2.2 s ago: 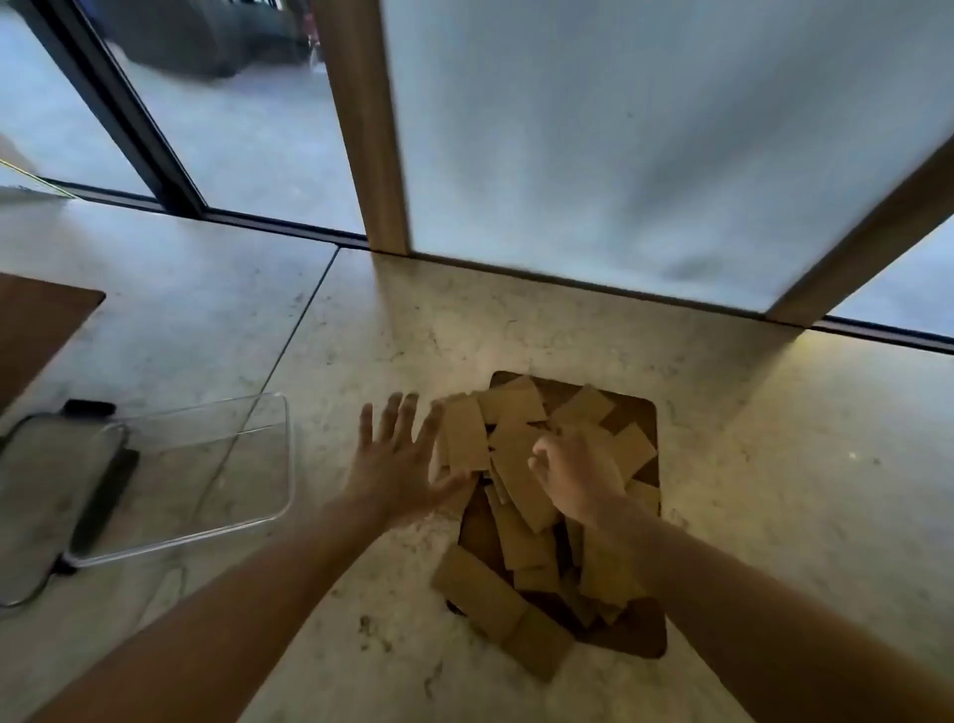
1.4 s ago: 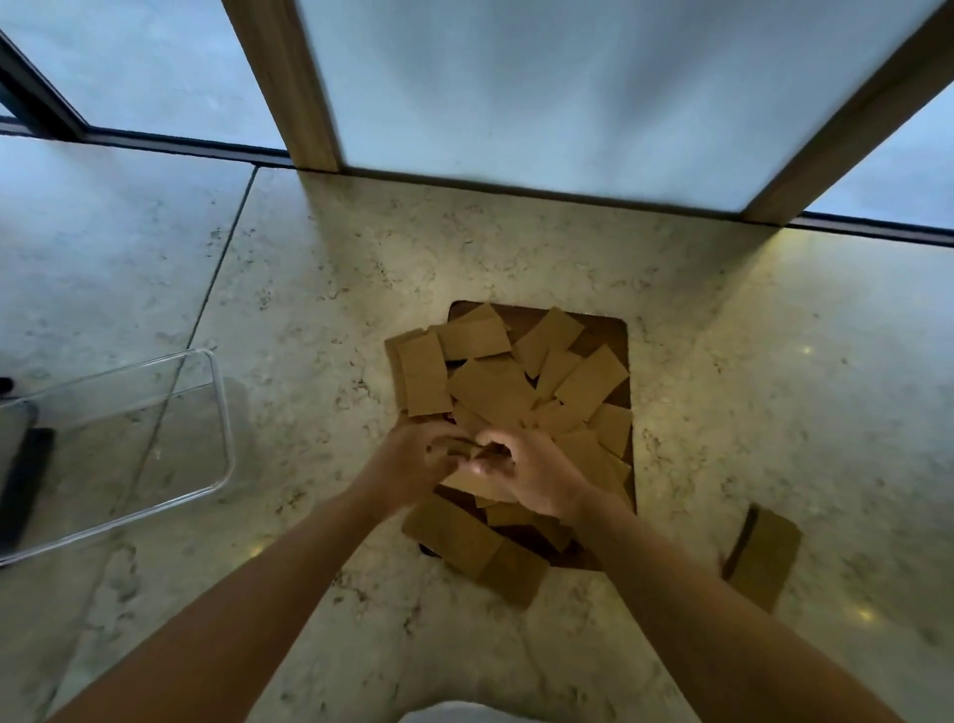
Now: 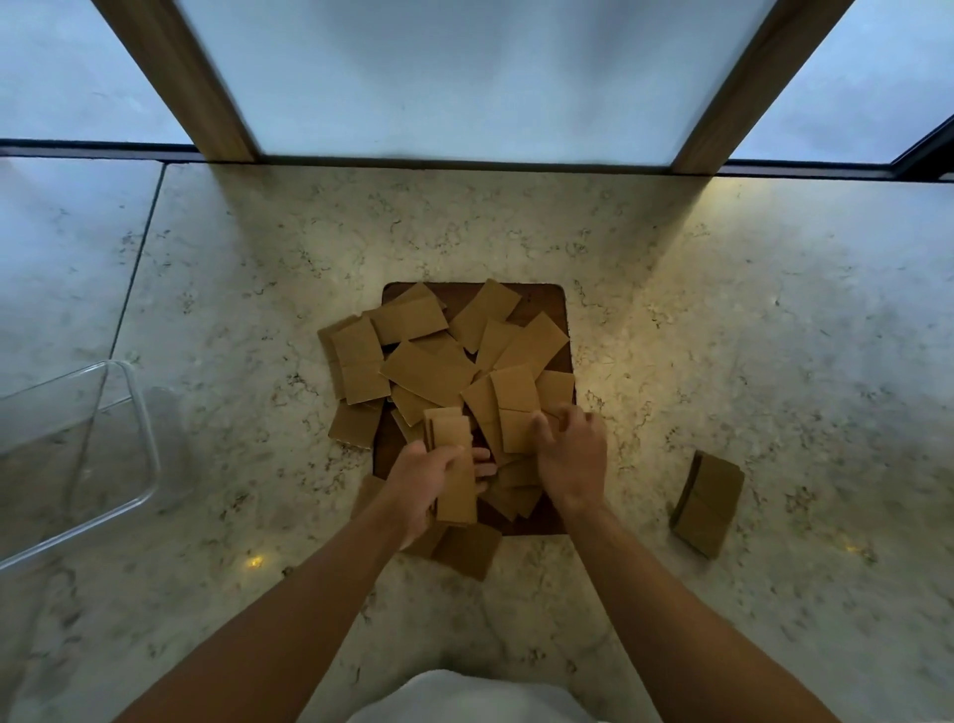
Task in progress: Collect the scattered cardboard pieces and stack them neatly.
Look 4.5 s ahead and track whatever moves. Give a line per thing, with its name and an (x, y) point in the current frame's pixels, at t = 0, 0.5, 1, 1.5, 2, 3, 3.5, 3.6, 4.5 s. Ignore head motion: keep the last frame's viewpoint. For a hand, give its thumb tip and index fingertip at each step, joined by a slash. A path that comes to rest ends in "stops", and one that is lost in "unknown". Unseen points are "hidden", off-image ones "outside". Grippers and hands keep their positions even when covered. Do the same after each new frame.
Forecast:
bundle of brown cardboard pieces: (452, 465) (455, 427) (453, 408) (445, 349) (445, 388) (428, 437) (459, 474) (458, 484) (483, 487)
left hand: (458, 447)/(465, 444) (473, 414)/(449, 400) (468, 386)/(439, 365) (455, 301)/(453, 303) (477, 365)/(455, 353) (453, 385)/(444, 384) (488, 465)/(489, 450) (483, 483)/(488, 452) (527, 449)/(504, 422)
right hand: (532, 411)/(550, 411) (495, 420)/(482, 452) (494, 405)/(487, 406) (510, 328)/(534, 316) (489, 390)/(485, 376) (540, 397)/(538, 392) (495, 447)/(485, 448) (491, 456)/(499, 425) (569, 454)/(567, 461)

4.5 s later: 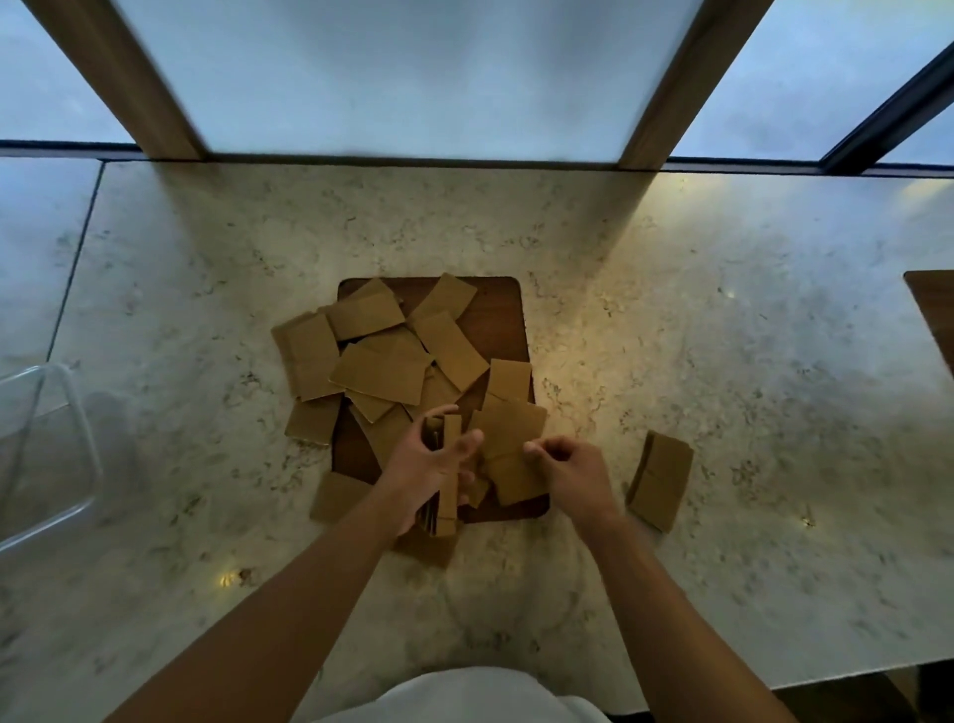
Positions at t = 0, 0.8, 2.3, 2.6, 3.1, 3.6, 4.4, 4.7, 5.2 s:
bundle of brown cardboard pieces: (441, 474) (414, 479) (362, 486) (344, 544) (320, 561) (320, 572) (244, 567) (310, 526) (311, 504)
left hand: (482, 434)/(461, 411) (441, 428)/(420, 408) (383, 445)/(370, 423) (374, 488)/(353, 469) (339, 506)/(323, 491) (339, 524)/(321, 498) (259, 520)/(246, 508) (321, 491)/(305, 465) (326, 463)/(304, 439)
right hand: (526, 438)/(524, 446) (517, 445)/(546, 436) (538, 434)/(553, 428) (505, 475)/(530, 474) (466, 518)/(429, 462) (451, 498)/(447, 518) (356, 495)/(372, 484) (346, 481)/(349, 500) (412, 456)/(430, 465)

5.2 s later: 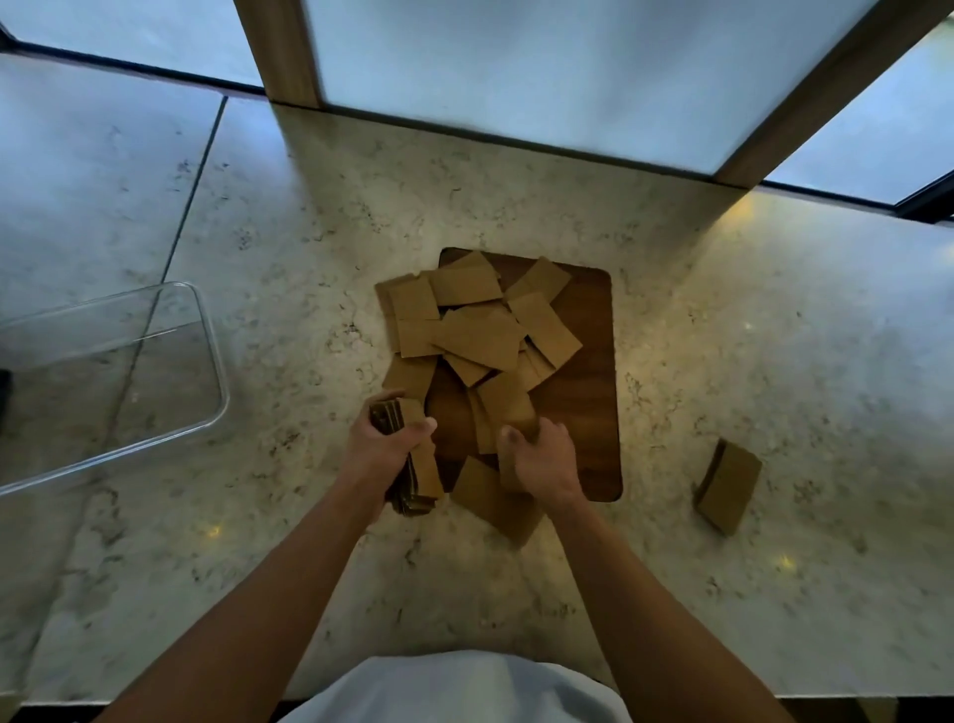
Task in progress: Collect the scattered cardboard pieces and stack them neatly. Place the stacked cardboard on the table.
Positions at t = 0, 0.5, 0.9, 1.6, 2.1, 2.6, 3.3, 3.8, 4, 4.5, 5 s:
bundle of brown cardboard pieces: (411, 455) (411, 452) (399, 447) (428, 432) (593, 424) (605, 448) (592, 457) (768, 488) (763, 491) (758, 475) (757, 476)
left hand: (432, 418)/(407, 393) (414, 431)/(425, 425) (383, 401)/(408, 385) (444, 397)/(444, 400) (555, 386)/(555, 368) (578, 410)/(566, 388) (574, 422)/(593, 415) (656, 433)/(660, 442) (706, 429)/(712, 444) (776, 425)/(752, 464) (768, 438)/(781, 484)
right hand: (504, 425)/(514, 438) (460, 435)/(464, 426) (437, 429)/(427, 450) (463, 417)/(467, 423) (602, 447)/(624, 407) (648, 427)/(662, 419) (591, 481)/(595, 432) (785, 490)/(761, 488) (779, 496)/(760, 492) (776, 466)/(744, 475) (788, 503)/(749, 502)

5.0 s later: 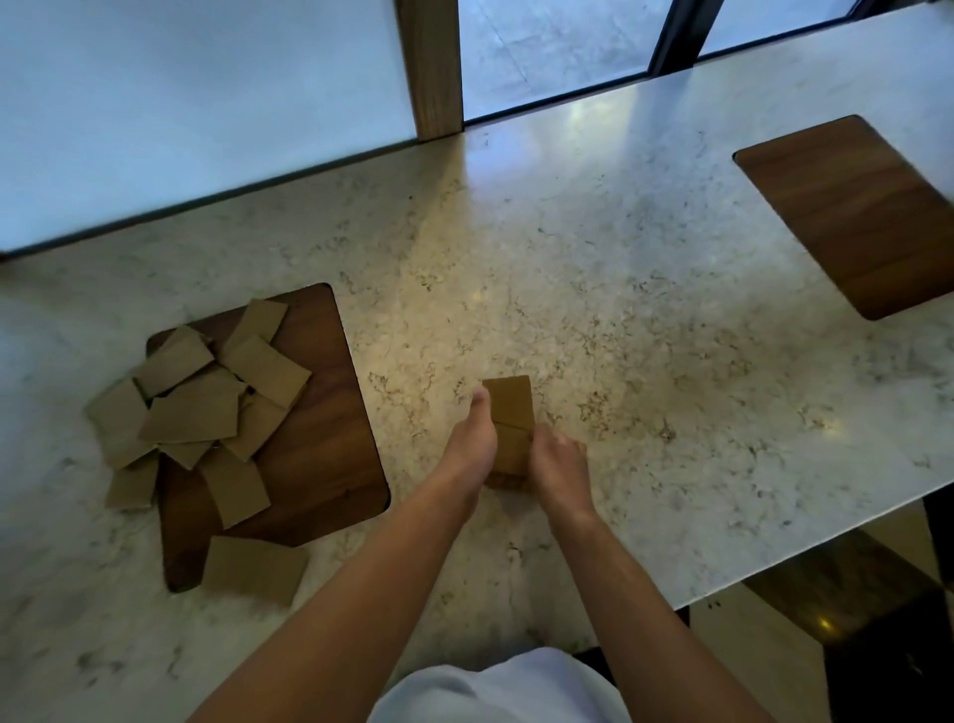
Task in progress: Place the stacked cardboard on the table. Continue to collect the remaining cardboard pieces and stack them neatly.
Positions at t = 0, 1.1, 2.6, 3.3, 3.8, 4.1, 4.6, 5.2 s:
bundle of brown cardboard pieces: hidden hidden (156, 535) (85, 491) (49, 500) (36, 488) stops
left hand: (477, 386)/(514, 425) (429, 447)/(461, 473) (142, 486)/(164, 492) (81, 453)/(117, 469) (44, 498)/(75, 471) (17, 445)/(41, 440) (19, 455)/(25, 451) (42, 440)/(57, 467)
right hand: (549, 435)/(528, 447) (578, 378)/(556, 382) (167, 494)/(160, 501) (191, 418)/(184, 410) (98, 438)/(149, 392) (66, 411)/(85, 418) (94, 430)/(120, 391) (73, 453)/(98, 434)

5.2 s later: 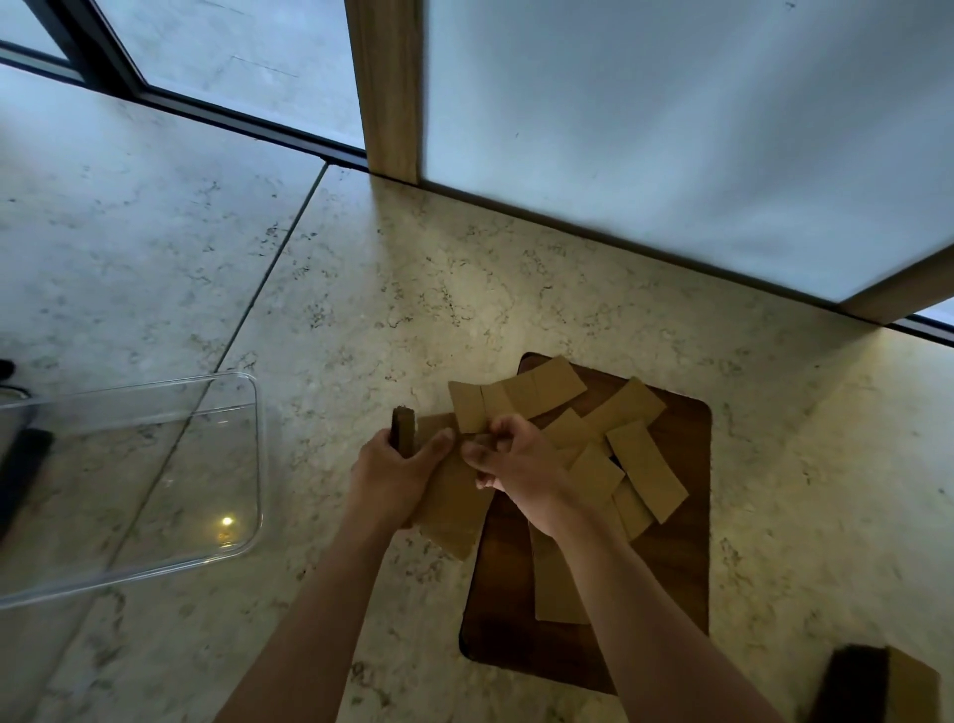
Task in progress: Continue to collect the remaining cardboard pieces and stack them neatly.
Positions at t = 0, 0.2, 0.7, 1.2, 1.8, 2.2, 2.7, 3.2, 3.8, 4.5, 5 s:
bundle of brown cardboard pieces: (407, 462) (399, 482) (381, 473) (433, 441) (410, 484) (400, 520) (493, 504) (542, 530) (528, 563) (525, 537) (558, 579)
left hand: (446, 425)/(426, 447) (407, 448)/(426, 456) (384, 409)/(388, 426) (432, 413)/(445, 409) (431, 474)/(435, 457) (454, 486)/(432, 479) (516, 453)/(514, 473) (576, 512)/(540, 483) (576, 533)/(563, 525) (563, 519)/(558, 497) (596, 581)/(584, 544)
right hand: (458, 451)/(475, 439) (477, 442)/(482, 444) (451, 431)/(502, 402) (532, 380)/(580, 367) (479, 429)/(495, 423) (469, 499)/(471, 477) (565, 491)/(614, 472) (638, 480)/(635, 457) (561, 541)/(556, 505) (556, 499)/(559, 469) (562, 619)/(595, 547)

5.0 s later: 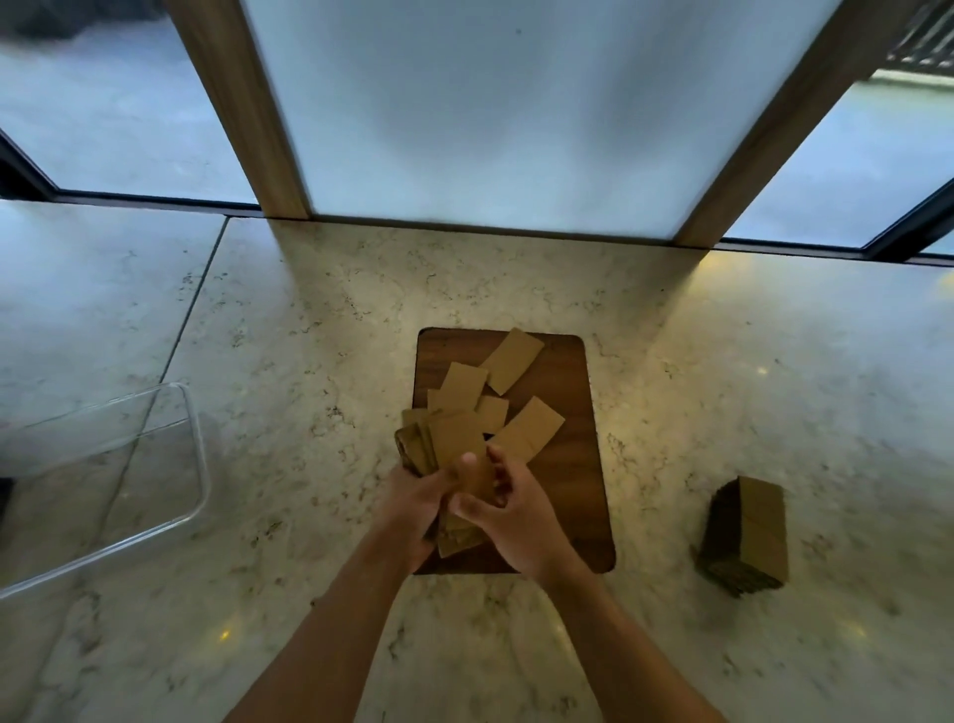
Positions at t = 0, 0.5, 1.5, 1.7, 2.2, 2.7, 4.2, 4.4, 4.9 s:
bundle of brown cardboard pieces: (449, 470) (473, 511) (559, 516) (560, 516) (563, 521) (571, 495) (782, 525) stops
left hand: (472, 459)/(470, 444) (457, 461)/(473, 464) (521, 478)/(513, 453) (553, 490)/(534, 465) (528, 484)/(523, 467) (542, 470)/(544, 456) (723, 477)/(697, 489) (612, 495)/(622, 515) (410, 499)/(427, 492)
right hand: (452, 493)/(478, 444) (495, 482)/(488, 506) (577, 542)/(572, 490) (571, 543)/(572, 483) (601, 489)/(592, 476) (594, 515)/(597, 479) (821, 597)/(803, 598) (710, 635)/(692, 641) (452, 491)/(500, 480)

